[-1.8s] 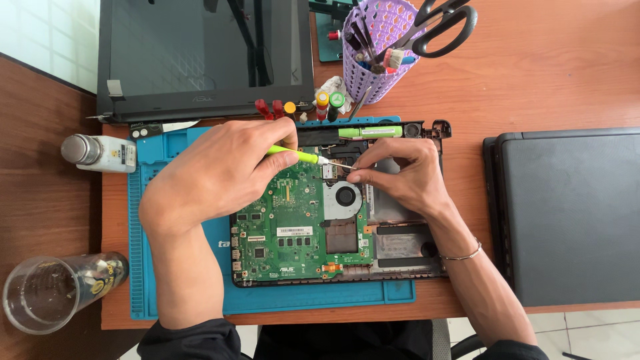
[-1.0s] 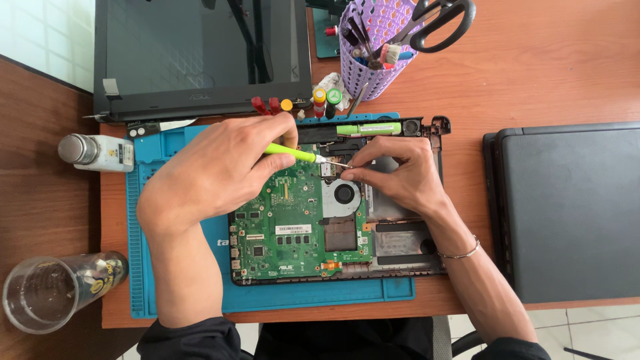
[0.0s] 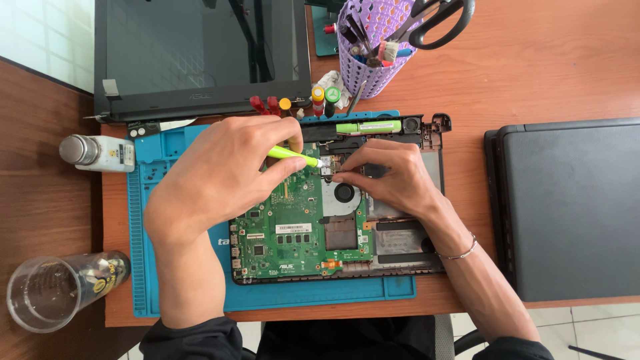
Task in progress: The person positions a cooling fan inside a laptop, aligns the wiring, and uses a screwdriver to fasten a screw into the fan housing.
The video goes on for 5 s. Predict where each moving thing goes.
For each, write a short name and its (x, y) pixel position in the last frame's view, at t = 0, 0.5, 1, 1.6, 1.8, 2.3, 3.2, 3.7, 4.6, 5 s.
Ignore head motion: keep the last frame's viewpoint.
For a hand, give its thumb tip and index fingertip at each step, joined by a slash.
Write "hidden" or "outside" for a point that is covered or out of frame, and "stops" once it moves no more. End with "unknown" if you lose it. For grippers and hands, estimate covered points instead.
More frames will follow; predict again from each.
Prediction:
lime green precision screwdriver: (299, 157) (296, 154) (304, 152) (311, 153) (313, 152) (329, 161) hidden hidden hidden hidden
left hand: (302, 164)/(287, 151) (296, 160)/(282, 148) (314, 156)/(303, 146) (323, 159)/(311, 149) (323, 159)/(313, 146) (336, 170)/(327, 149) (341, 164)/(324, 158) (333, 166)/(317, 164) (320, 172)/(331, 151) (326, 175)/(330, 162)
right hand: (339, 178)/(344, 168) (341, 183)/(343, 162) (369, 172)/(337, 166) (372, 174)/(334, 166) stops

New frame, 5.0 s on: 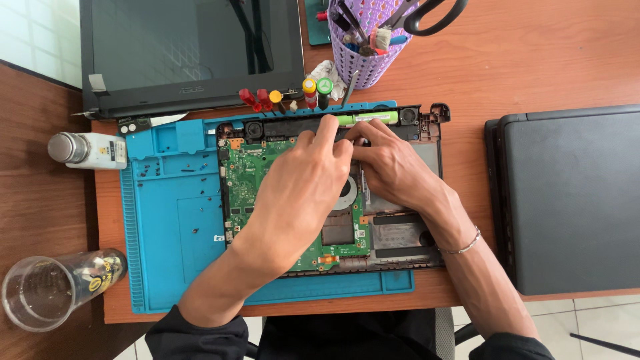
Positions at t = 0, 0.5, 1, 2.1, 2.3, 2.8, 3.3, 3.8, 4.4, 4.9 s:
lime green precision screwdriver: hidden hidden hidden hidden hidden hidden hidden hidden (131, 254) (145, 247)
left hand: (322, 171)/(325, 157) (314, 170)/(314, 155) (334, 166)/(316, 156) (307, 169)/(308, 157) (304, 169)/(307, 155) (307, 159)/(304, 157) (314, 165)/(303, 164) (269, 190)/(251, 187) (124, 259)/(126, 254) (145, 247)/(144, 242)
right hand: (372, 165)/(346, 158) (374, 165)/(342, 154) (372, 164)/(342, 156) (369, 166)/(333, 155) (370, 166)/(334, 155) (347, 167)/(333, 156) (333, 186)/(330, 170) (312, 193)/(306, 180) (207, 231)/(205, 223) (205, 225)/(199, 213)

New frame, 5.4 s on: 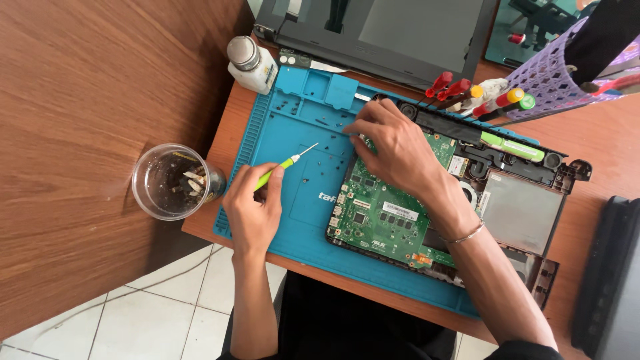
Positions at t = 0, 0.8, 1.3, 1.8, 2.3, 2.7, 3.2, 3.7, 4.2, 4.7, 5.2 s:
lime green precision screwdriver: (279, 169) (282, 170) (284, 168) (335, 181) (446, 179) (469, 169) (468, 166) (394, 153) (337, 152) (338, 152) (403, 166)
tiny black screw: hidden hidden (331, 142) (401, 180) (478, 195) (491, 187) (488, 182) (445, 170) (446, 176) (448, 183) (449, 190)
left hand: (284, 160)/(279, 157) (284, 161)/(281, 159) (286, 161)/(281, 162) (332, 177)/(328, 176) (448, 180)/(437, 177) (471, 167)/(458, 164) (473, 172)/(463, 162) (398, 149)/(383, 148) (336, 139)/(341, 153) (336, 141)/(338, 155) (409, 164)/(388, 157)
right hand: (357, 142)/(348, 131) (340, 153)/(333, 147) (335, 145)/(338, 140) (407, 187)/(410, 182) (486, 196)/(500, 193) (497, 192)/(512, 190) (492, 189)/(501, 186) (533, 190)/(546, 169) (573, 207)/(596, 178) (562, 213)/(588, 180) (548, 201)/(580, 176)

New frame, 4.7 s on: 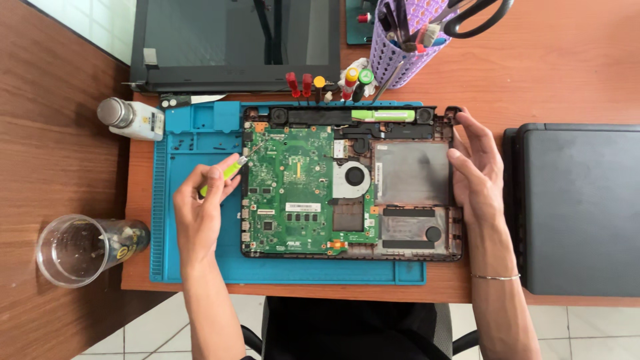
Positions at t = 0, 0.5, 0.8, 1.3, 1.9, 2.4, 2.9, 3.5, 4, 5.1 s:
lime green precision screwdriver: (228, 173) (270, 167) (296, 148) (317, 137) (331, 141) (335, 142) hidden hidden hidden hidden
left hand: (219, 164)/(232, 176) (269, 164)/(255, 164) (306, 147)/(277, 143) (322, 133)/(301, 131) (332, 136)/(312, 132) (335, 135)/(315, 130) (341, 138)/(325, 134) (345, 138)/(328, 136) (334, 155)/(334, 140) (333, 155)/(334, 143)
right hand: (449, 154)/(462, 117) (426, 149)/(437, 118) (358, 165)/(352, 144) (357, 160)/(350, 147) (359, 162)/(344, 148) (359, 161)/(344, 147) (360, 162)/(345, 149) (361, 162)/(346, 148) (363, 163)/(355, 153) (363, 164)/(356, 153)

